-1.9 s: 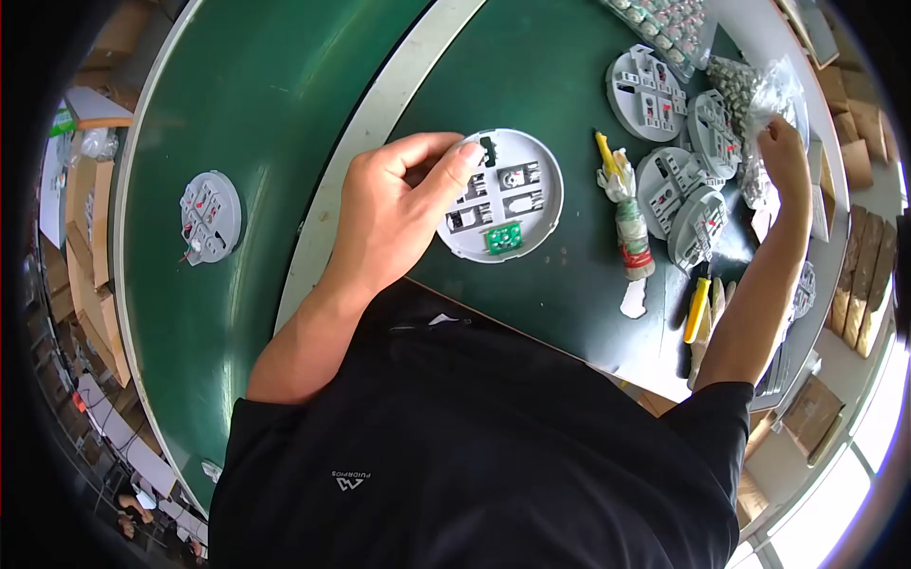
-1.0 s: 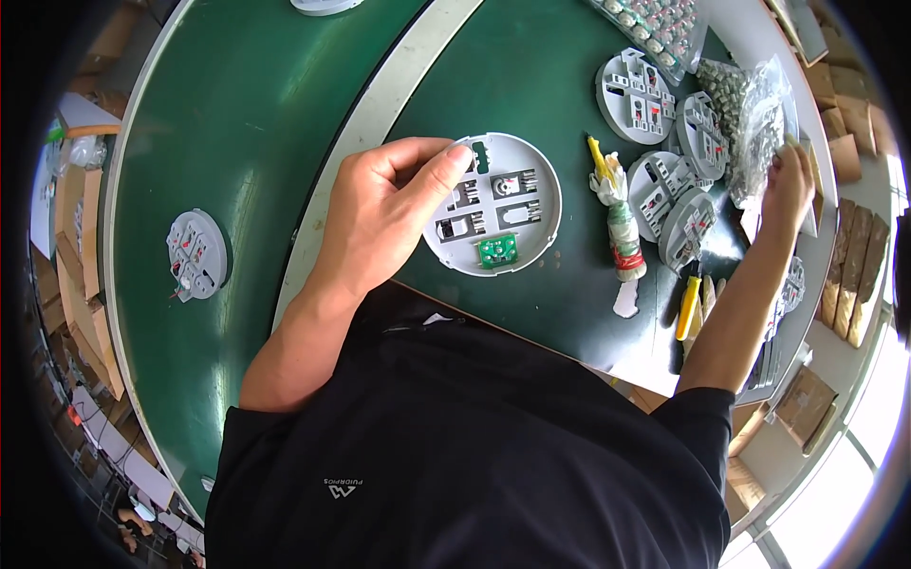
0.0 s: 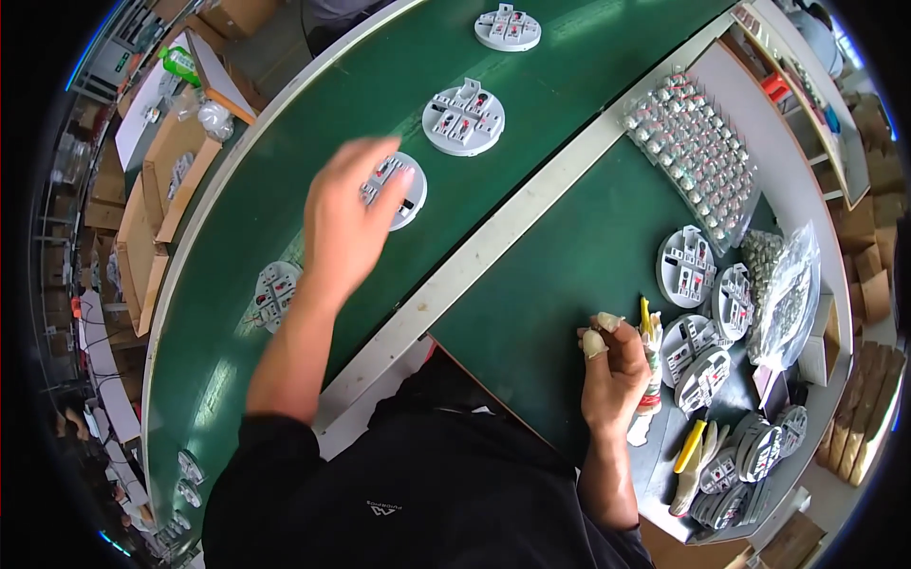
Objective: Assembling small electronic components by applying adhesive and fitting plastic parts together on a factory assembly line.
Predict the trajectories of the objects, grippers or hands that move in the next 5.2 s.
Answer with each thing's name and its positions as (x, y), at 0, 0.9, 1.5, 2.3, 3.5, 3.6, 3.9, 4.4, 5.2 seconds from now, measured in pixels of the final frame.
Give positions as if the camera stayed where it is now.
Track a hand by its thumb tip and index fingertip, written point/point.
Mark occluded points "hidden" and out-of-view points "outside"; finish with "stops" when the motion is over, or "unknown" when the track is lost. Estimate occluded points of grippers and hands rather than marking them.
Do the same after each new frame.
round grey plastic housing: (394, 191) (568, 313) (570, 320) (579, 328) (573, 323) (573, 323) (578, 322) (586, 317) (613, 306)
wrapped glue tube with yellow tip: (651, 356) (651, 356) (651, 356) (651, 356) (651, 356) (651, 356) (651, 356) (673, 351) (654, 304)
small motor with wires: hidden hidden hidden (698, 114) (554, 341) (554, 341) (560, 332) (566, 324) hidden
left hand: (409, 177)/(393, 145) (526, 294)/(538, 282) (526, 301)/(543, 285) (552, 363)/(568, 296) (545, 367)/(573, 278) (547, 368)/(574, 279) (545, 358)/(578, 273) (552, 355)/(584, 274) (607, 330)/(610, 318)
right hand: (588, 335)/(596, 319) (579, 340)/(588, 333) (577, 349)/(583, 336) (683, 122)/(699, 111) (569, 361)/(562, 339) (567, 361)/(562, 338) (586, 351)/(593, 321) (612, 363)/(648, 320) (661, 355)/(696, 328)

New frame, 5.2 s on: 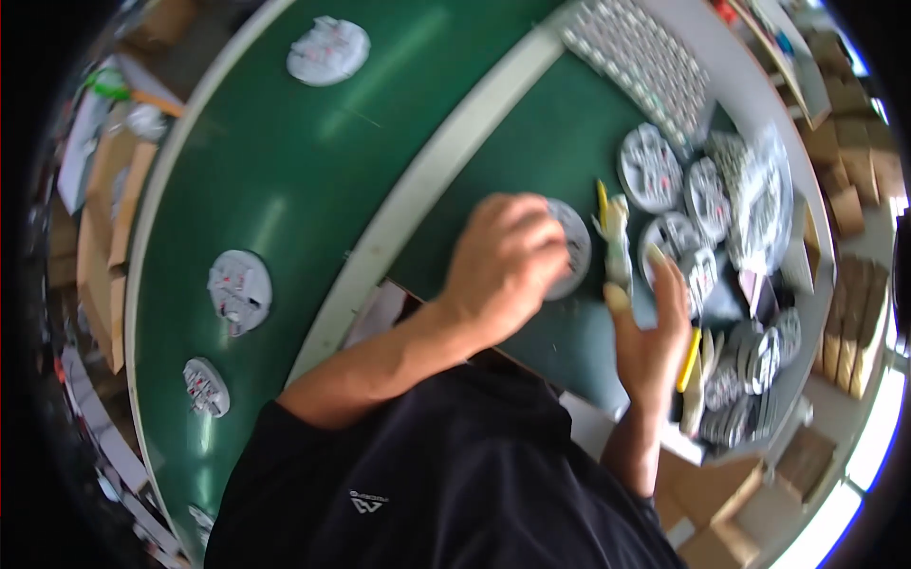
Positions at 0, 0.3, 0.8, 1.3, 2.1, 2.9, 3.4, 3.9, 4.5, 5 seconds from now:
round grey plastic housing: (552, 249) (556, 270) (536, 207) (505, 208) (442, 81) (447, 23) (403, 103) stops
round grey plastic housing: (327, 51) (327, 51) (327, 51) (327, 51) (327, 51) (327, 51) (522, 213) (543, 218) (552, 238) (554, 240)
left hand: (556, 272)/(556, 258) (555, 277)/(555, 270) (522, 190)/(513, 189) (488, 160)/(489, 210) (439, 99)/(429, 86) (457, 0)/outside (480, 184)/(480, 171) (490, 217)/(498, 197) (515, 278)/(518, 202) (512, 297)/(515, 204)
right hand: (626, 287)/(660, 251) (774, 230)/(783, 216) (744, 188)/(747, 185) (773, 216)/(776, 202) (650, 232)/(644, 219) (625, 225)/(623, 216) (633, 242)/(644, 234) (536, 268)/(539, 258) (544, 269)/(544, 255) (675, 64)/(697, 60)

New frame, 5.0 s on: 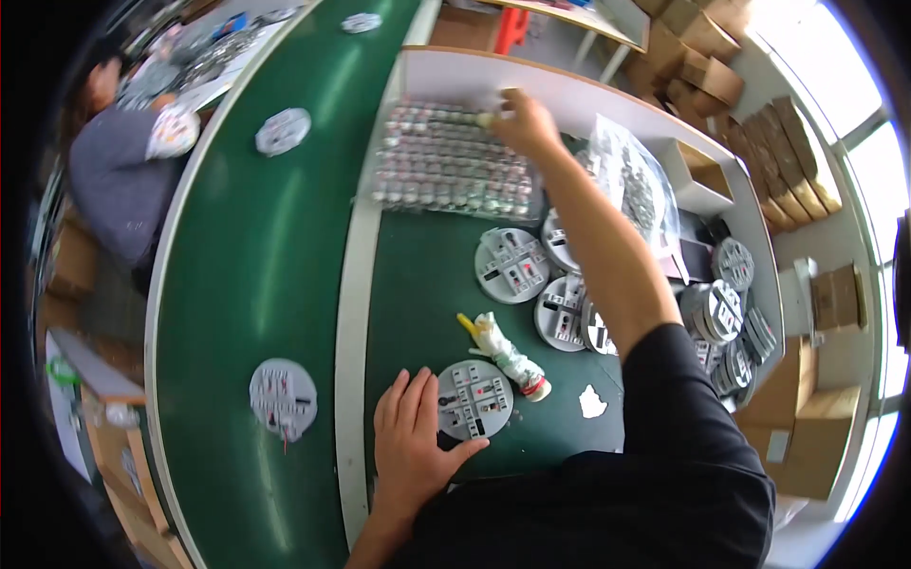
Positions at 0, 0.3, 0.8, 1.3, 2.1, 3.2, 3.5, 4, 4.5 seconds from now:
round grey plastic housing: (473, 400) (445, 406) (448, 386) (467, 385) (464, 386) (464, 389) (461, 385) (463, 387) (458, 380)
wrapped glue tube with yellow tip: (505, 356) (505, 356) (505, 356) (505, 356) (503, 335) (559, 373) stops
small motor with wires: hidden (482, 117) (561, 410) (447, 419) (449, 408) (450, 402) hidden hidden hidden
left hand: (481, 443)/(429, 379) (472, 443)/(414, 380) (459, 429)/(409, 368) (468, 427)/(424, 367) (471, 430)/(424, 366) (469, 423)/(433, 366) (463, 427)/(431, 373) (474, 409)/(462, 389) (477, 397)/(473, 394)
right hand: (482, 120)/(500, 95) (470, 139)/(478, 116) (554, 423)/(550, 398) (473, 415)/(448, 408) (534, 377)/(531, 331) (498, 390)/(490, 373) (481, 398)/(483, 389) (481, 422)/(463, 360) (457, 418)/(453, 340)

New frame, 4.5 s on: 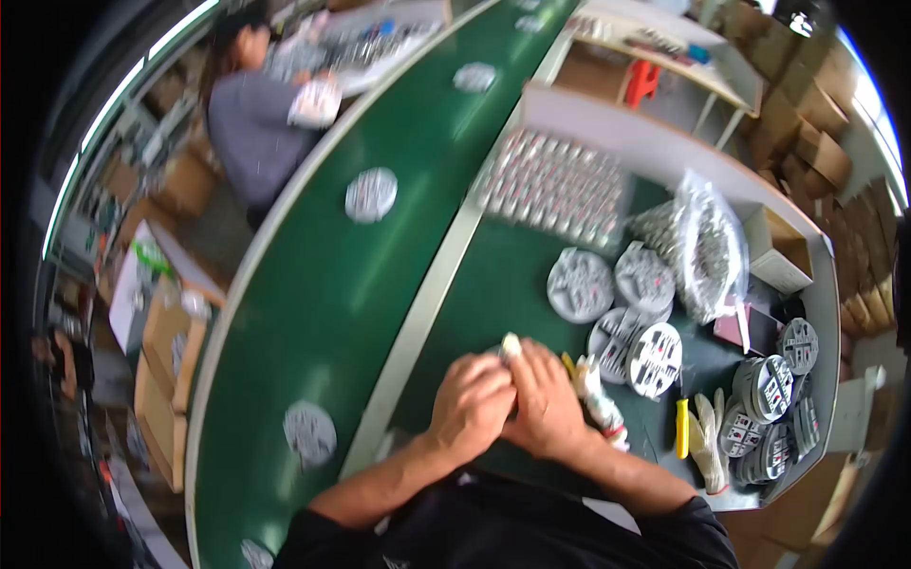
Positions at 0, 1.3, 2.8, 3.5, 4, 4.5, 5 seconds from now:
round grey plastic housing: (501, 378) (491, 374) (499, 411) (487, 385) (487, 387) (406, 276) (380, 261)
left hand: (512, 397)/(509, 393) (498, 390)/(501, 386) (481, 416)/(480, 389) (466, 361)/(471, 373) (465, 364)/(468, 379) (406, 283)/(396, 272) (344, 309)/(291, 294)
right hand: (489, 416)/(509, 341) (480, 415)/(497, 343) (504, 434)/(513, 345) (718, 234)/(721, 228) (548, 454)/(557, 435) (544, 424)/(544, 407) (548, 407)/(549, 392)

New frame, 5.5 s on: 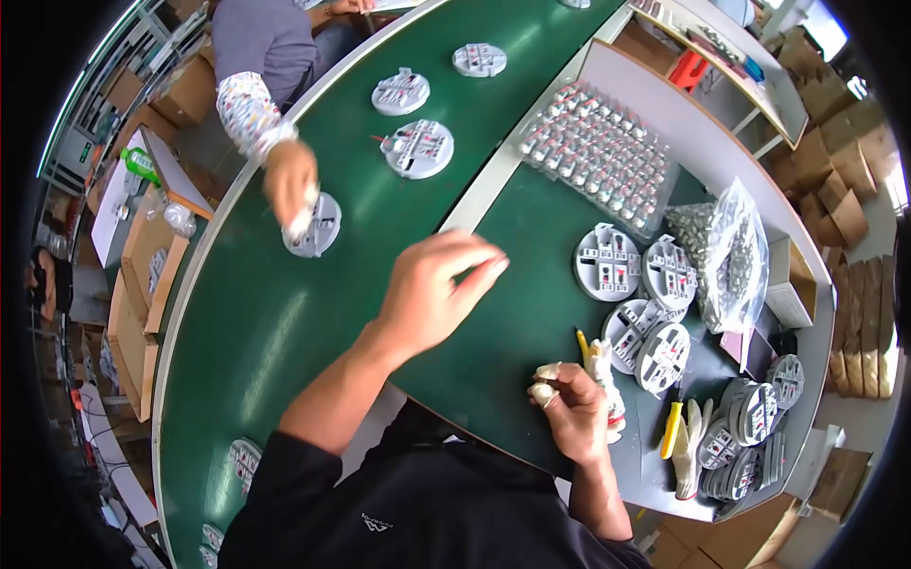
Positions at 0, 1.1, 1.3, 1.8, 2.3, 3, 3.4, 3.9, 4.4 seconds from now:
round grey plastic housing: (400, 92) (507, 313) (492, 337) (526, 341) (534, 330) (531, 323) (514, 319) (520, 340) (516, 346)
small motor with wires: hidden hidden hidden hidden hidden (640, 133) (556, 335) (506, 362) (499, 359)
left hand: (495, 262)/(492, 257) (513, 334)/(514, 265) (492, 312)/(472, 292) (479, 337)/(463, 347) (472, 340)/(451, 349) (510, 395)/(516, 311) (509, 385)/(512, 289) (517, 384)/(521, 296) (512, 384)/(519, 299)
right hand: (536, 389)/(539, 375) (550, 386)/(558, 369) (547, 379)/(557, 361) (532, 356)/(535, 345) (526, 359)/(530, 346) (633, 136)/(646, 125) (570, 347)/(561, 309) (530, 371)/(509, 351) (516, 374)/(503, 353)

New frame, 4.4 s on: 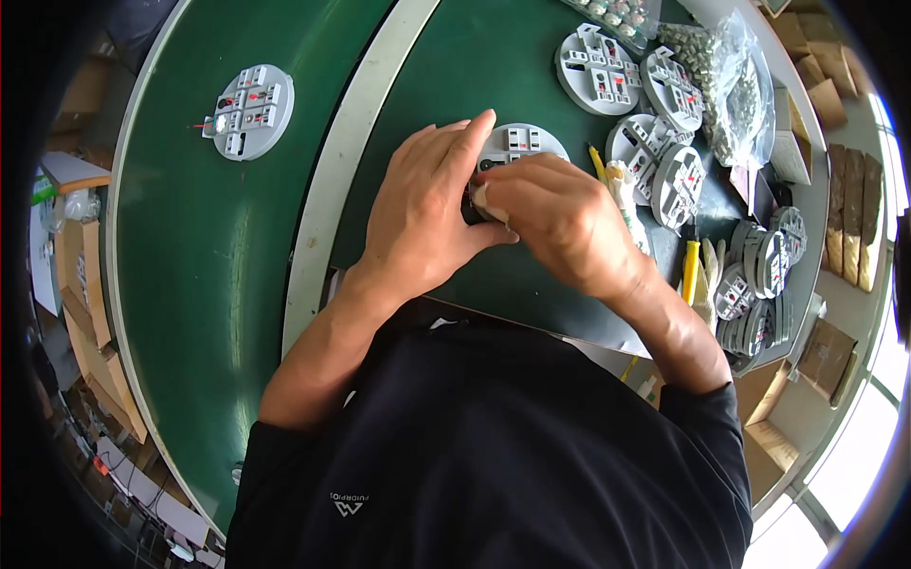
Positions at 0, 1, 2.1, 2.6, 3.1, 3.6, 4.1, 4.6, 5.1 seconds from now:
round grey plastic housing: (518, 174) (526, 147) (542, 149) (544, 159) (537, 134) (539, 152) (535, 131) (539, 139) (555, 125)
wrapped glue tube with yellow tip: (623, 202) (548, 174) (619, 154) stops
left hand: (500, 232)/(494, 117) (507, 206)/(504, 100) (535, 196)/(556, 99) (510, 217)/(539, 118) (534, 178)/(544, 125) (535, 168)/(542, 161) (537, 150)/(546, 135) (542, 157)/(547, 147) (552, 163)/(557, 146)
right hand: (508, 217)/(487, 191) (518, 187)/(525, 145) (571, 179)/(561, 154) (564, 190)/(562, 173) (562, 220)/(599, 145) (514, 195)/(561, 96) (519, 173)/(556, 84) (519, 187)/(559, 85) (537, 182)/(581, 75)

